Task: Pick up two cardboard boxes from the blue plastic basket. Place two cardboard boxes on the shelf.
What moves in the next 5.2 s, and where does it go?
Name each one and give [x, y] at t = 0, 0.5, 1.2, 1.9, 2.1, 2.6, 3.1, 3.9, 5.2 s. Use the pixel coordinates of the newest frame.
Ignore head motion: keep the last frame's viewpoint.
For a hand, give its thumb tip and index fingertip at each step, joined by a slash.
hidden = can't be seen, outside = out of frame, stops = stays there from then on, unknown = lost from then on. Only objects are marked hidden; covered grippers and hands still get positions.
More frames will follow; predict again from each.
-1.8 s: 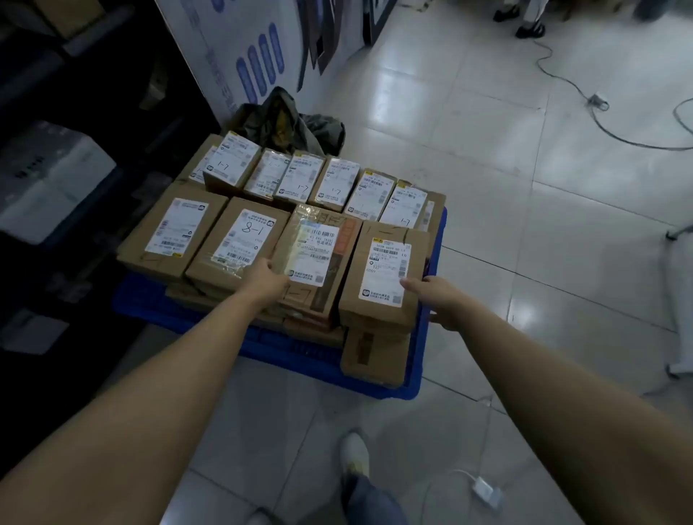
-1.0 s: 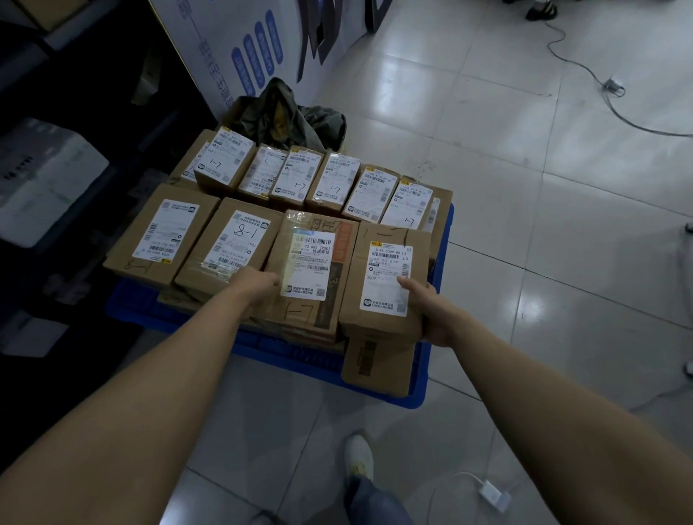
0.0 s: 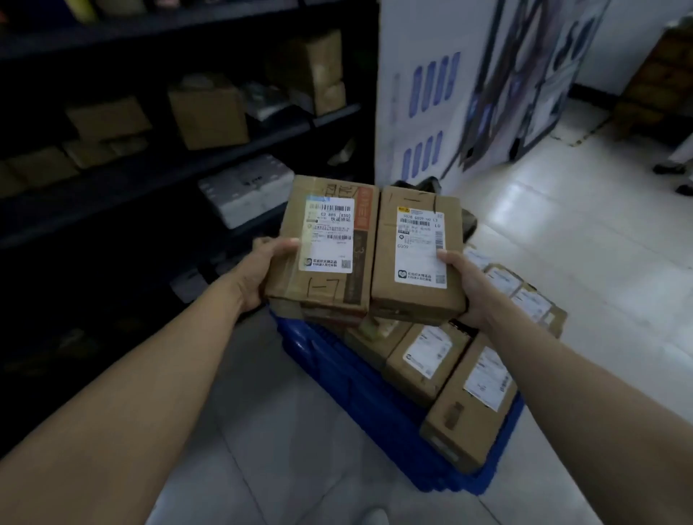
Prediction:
cardboard box with orange stripe: [324, 247] outside hidden hidden hidden hidden hidden hidden hidden
plain cardboard box marked 1-7: [419, 254] [36, 265] outside hidden hidden hidden hidden hidden hidden
left hand: [303, 241]/[292, 244] outside unknown
right hand: [435, 256]/[426, 260] [41, 262]/[72, 256] outside unknown

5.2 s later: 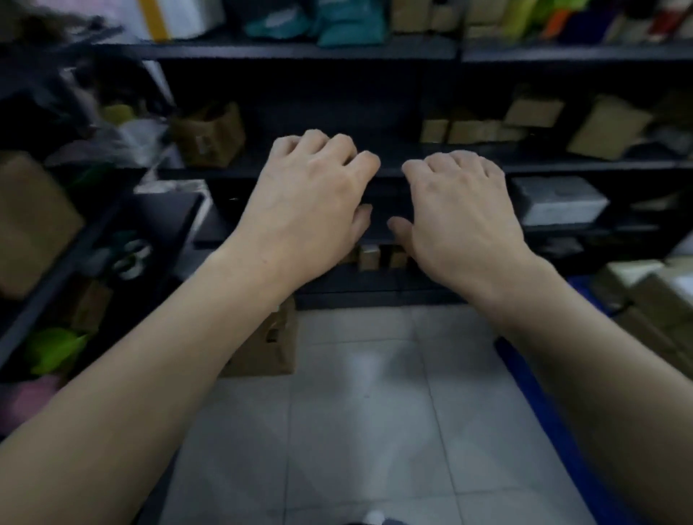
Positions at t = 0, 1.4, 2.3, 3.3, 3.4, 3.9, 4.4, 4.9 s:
cardboard box marked 1-8 beside its label: hidden outside outside [692, 287] outside outside [622, 182] [403, 318]
taped cardboard box with 1-8 on its label: hidden outside outside outside outside outside [662, 201] [457, 243]
left hand: [367, 201]/[367, 156] outside [685, 287]/[672, 282] [686, 279]/[682, 288] outside/[689, 280] outside/[685, 197] [600, 184]/[596, 189] [389, 336]/[386, 331]
right hand: [389, 213]/[407, 165] outside outside outside outside outside [686, 202]/[675, 204] [466, 235]/[446, 230]

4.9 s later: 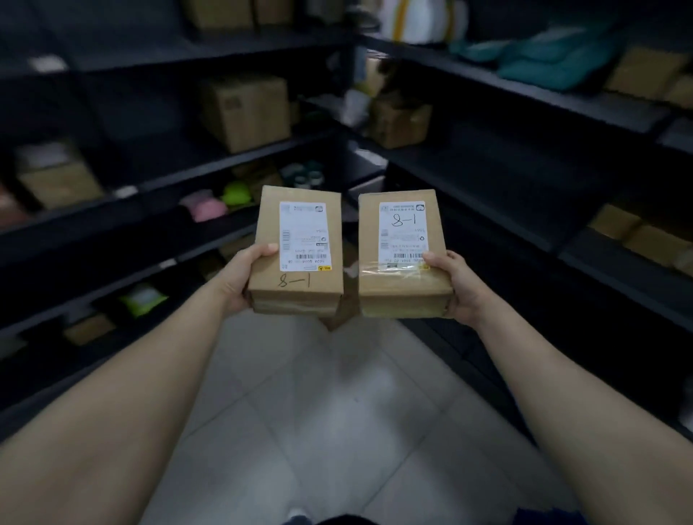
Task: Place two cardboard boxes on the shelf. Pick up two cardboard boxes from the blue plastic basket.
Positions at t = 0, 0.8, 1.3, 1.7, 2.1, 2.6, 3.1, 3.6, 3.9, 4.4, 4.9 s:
cardboard box marked 1-8 beside its label: [298, 249] [44, 271] [35, 270] [16, 272] [41, 275] [57, 274] [45, 264] hidden hidden hidden hidden
taped cardboard box with 1-8 on its label: [403, 252] [143, 221] [112, 224] [91, 239] [96, 246] [101, 248] [90, 239] [2, 191] hidden hidden hidden
left hand: [276, 247]/[288, 253] [19, 276]/[35, 280] [12, 268]/[24, 284] outside/[9, 279] [23, 273]/[36, 281] [39, 275]/[51, 278] [47, 269]/[37, 268] [51, 137]/[55, 125] [96, 78]/[101, 50] [430, 233]/[474, 193] outside
right hand: [419, 255]/[430, 254] [155, 215]/[173, 215] [121, 220]/[130, 231] [99, 235]/[110, 242] [102, 241]/[119, 245] [107, 244]/[117, 252] [107, 244]/[117, 238] [63, 136]/[75, 115] [119, 85]/[135, 48] [457, 273]/[531, 238] outside

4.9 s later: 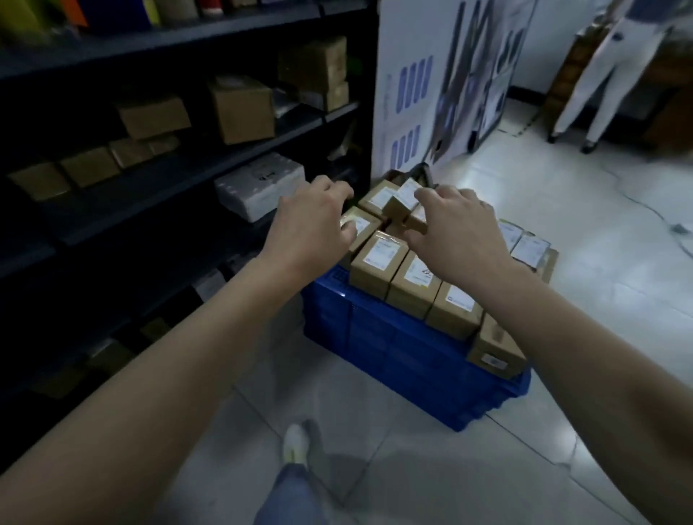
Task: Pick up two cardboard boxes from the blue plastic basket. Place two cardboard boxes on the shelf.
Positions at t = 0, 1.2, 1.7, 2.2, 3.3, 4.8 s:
cardboard box marked 1-6 with scribbled label: [358, 228] [358, 228] [353, 228] [335, 234] [306, 174] outside
cardboard box with large 1-8 marking: [379, 262] [379, 262] [381, 260] [369, 261] [356, 206] outside
left hand: [354, 215]/[348, 187] [339, 227]/[333, 218] [343, 234]/[333, 224] [329, 235]/[311, 231] [303, 178]/[298, 182] outside
right hand: [411, 227]/[418, 198] [395, 250]/[403, 246] [390, 250]/[390, 255] [381, 255]/[382, 256] [360, 191]/[370, 197] outside

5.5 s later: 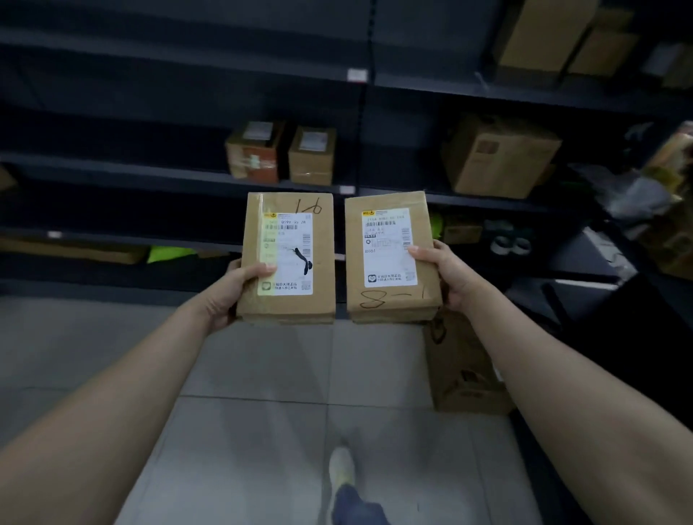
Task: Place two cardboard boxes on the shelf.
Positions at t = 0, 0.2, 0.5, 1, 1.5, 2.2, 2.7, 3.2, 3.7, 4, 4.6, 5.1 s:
cardboard box marked 1-6 with scribbled label: [288, 257] [253, 237] [221, 214] [172, 175] [186, 75] [295, 28] [324, 34] stops
cardboard box with large 1-8 marking: [391, 255] [341, 214] [297, 166] [189, 117] [184, 71] [304, 70] [335, 78] [274, 88] [154, 130] [122, 148] [136, 164] [163, 185]
left hand: [277, 270]/[270, 264] [245, 242]/[236, 242] [212, 213]/[199, 219] [143, 164]/[147, 171] [139, 61]/[161, 74] outside/[274, 27] outside/[303, 22] [270, 24]/[270, 31] [178, 116]/[183, 118] [154, 152]/[162, 154] [150, 188]/[155, 190] [167, 206]/[171, 207]
right hand: [403, 253]/[416, 246] [358, 227]/[368, 224] [318, 192]/[332, 190] [257, 160]/[259, 164] [262, 113]/[277, 118] [353, 107]/[361, 115] [373, 121]/[376, 132] [324, 130]/[333, 147] [226, 179]/[236, 196] [189, 196]/[205, 211] [189, 200]/[195, 212] [208, 208]/[211, 215]

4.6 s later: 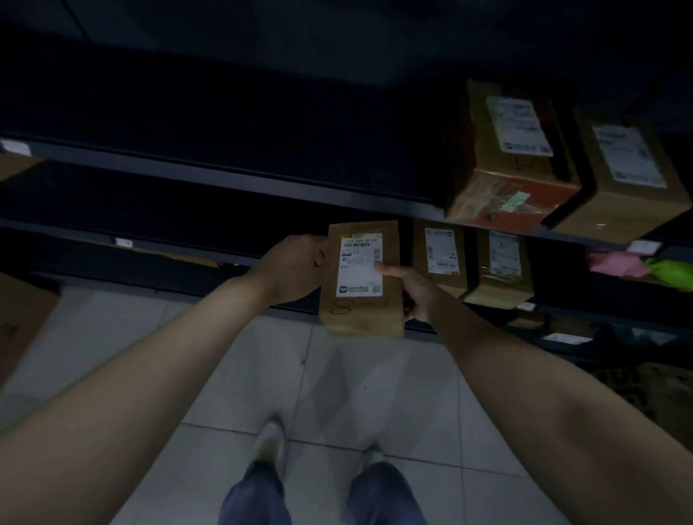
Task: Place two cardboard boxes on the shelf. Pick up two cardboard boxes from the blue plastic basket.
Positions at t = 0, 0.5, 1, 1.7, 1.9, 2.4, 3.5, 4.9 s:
cardboard box with large 1-8 marking: [363, 277] [342, 248] [361, 251] [361, 251] [361, 251] hidden hidden hidden
left hand: [328, 264]/[335, 267] [321, 259]/[325, 258] [339, 247]/[343, 245] [532, 156]/[533, 144] outside unknown
right hand: [371, 265]/[372, 278] [362, 241]/[364, 252] [383, 247]/[397, 243] [608, 171]/[633, 141] outside unknown

